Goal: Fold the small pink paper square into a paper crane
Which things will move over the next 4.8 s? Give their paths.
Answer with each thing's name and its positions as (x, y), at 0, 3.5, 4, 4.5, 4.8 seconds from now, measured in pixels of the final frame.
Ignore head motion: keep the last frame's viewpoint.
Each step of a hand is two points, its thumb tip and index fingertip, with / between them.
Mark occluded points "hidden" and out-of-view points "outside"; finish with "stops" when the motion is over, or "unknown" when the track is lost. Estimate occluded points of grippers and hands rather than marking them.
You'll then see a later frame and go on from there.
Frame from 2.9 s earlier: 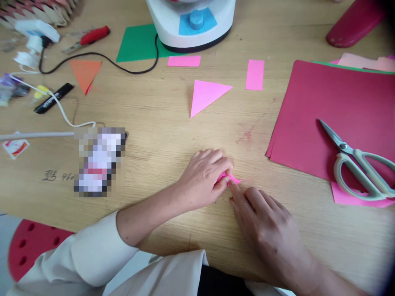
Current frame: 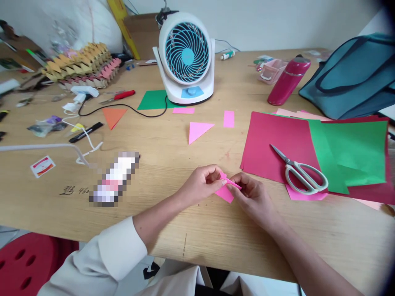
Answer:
small pink origami paper: (226, 188) (225, 195) (228, 196) (231, 195) (232, 194)
right hand: (226, 186)/(228, 189) (224, 192)/(228, 199) (225, 194)/(229, 200) (228, 190)/(231, 197) (229, 188)/(234, 197)

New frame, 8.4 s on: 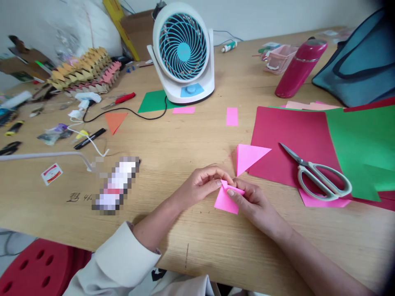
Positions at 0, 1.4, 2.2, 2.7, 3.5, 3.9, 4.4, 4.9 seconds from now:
small pink origami paper: (227, 197) (231, 191) (230, 190) (231, 190) (234, 187) (231, 187) (225, 192) (227, 195)
left hand: (226, 182)/(231, 186) (228, 186)/(226, 186) (228, 185)/(227, 185) (228, 187)/(227, 187) (228, 185)/(227, 188) (227, 186)/(231, 189) (230, 191)/(235, 182) (231, 194)/(236, 185)
right hand: (226, 190)/(232, 202) (230, 188)/(228, 192) (230, 188)/(228, 192) (229, 188)/(228, 192) (232, 188)/(231, 187) (235, 194)/(235, 189) (236, 191)/(234, 184) (234, 193)/(231, 188)

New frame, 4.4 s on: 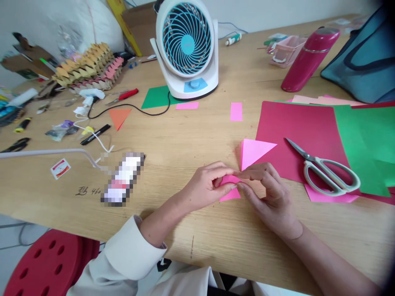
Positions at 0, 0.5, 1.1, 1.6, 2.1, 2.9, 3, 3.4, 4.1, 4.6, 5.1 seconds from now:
small pink origami paper: (230, 186) (232, 189) (233, 189) (234, 189) (234, 188) (239, 183) stops
left hand: (235, 185)/(240, 176) (236, 188)/(240, 179) (238, 189)/(239, 180) (239, 186)/(237, 177) (237, 188)/(233, 182) (237, 184)/(226, 180) (237, 184)/(226, 182) (231, 174)/(233, 178) (231, 175)/(232, 179) (229, 177)/(232, 180) (222, 178)/(228, 181)
right hand: (241, 185)/(239, 178) (239, 186)/(236, 182) (241, 184)/(237, 179) (242, 185)/(239, 180) (240, 184)/(239, 182) (231, 185)/(230, 181) (232, 185)/(232, 186) (236, 180)/(238, 188) (240, 179)/(243, 191) (239, 180)/(243, 192) (235, 181)/(242, 192)

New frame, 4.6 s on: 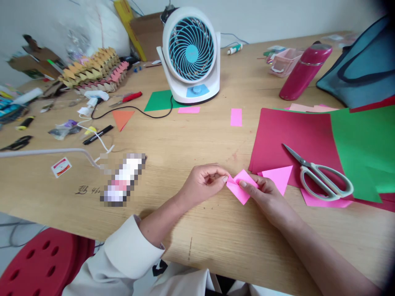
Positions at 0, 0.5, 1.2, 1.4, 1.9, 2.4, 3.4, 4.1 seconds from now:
small pink origami paper: (241, 186) (239, 186) (238, 188) (236, 189) (239, 189) (242, 187) (242, 184) (230, 189)
left hand: (228, 179)/(230, 183) (221, 180)/(227, 183) (223, 184)/(224, 187) (223, 184)/(223, 184) (225, 187)/(234, 190) (227, 183)/(222, 182) (233, 180)/(227, 185) (232, 176)/(223, 178)
right hand: (238, 182)/(241, 195) (234, 183)/(240, 194) (233, 184)/(243, 197) (230, 187)/(240, 197) (232, 184)/(242, 195) (234, 181)/(239, 190) (238, 177)/(239, 185) (226, 189)/(226, 188)

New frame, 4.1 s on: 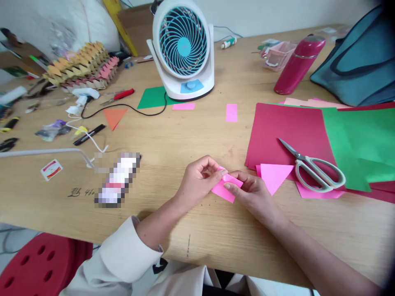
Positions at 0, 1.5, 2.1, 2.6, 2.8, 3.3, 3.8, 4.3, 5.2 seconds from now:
left hand: (228, 172)/(219, 175) (224, 175)/(218, 179) (233, 182)/(230, 182) (234, 184)/(231, 184) (234, 183)/(227, 185) (234, 183)/(222, 184) (235, 183)/(217, 185) (232, 179)/(228, 181) (233, 174)/(224, 185)
right hand: (222, 186)/(223, 185) (222, 185)/(227, 193) (226, 186)/(227, 192) (231, 186)/(227, 189) (230, 186)/(228, 190) (226, 186)/(231, 196) (225, 186)/(231, 195) (225, 185)/(230, 193) (225, 189)/(231, 196)

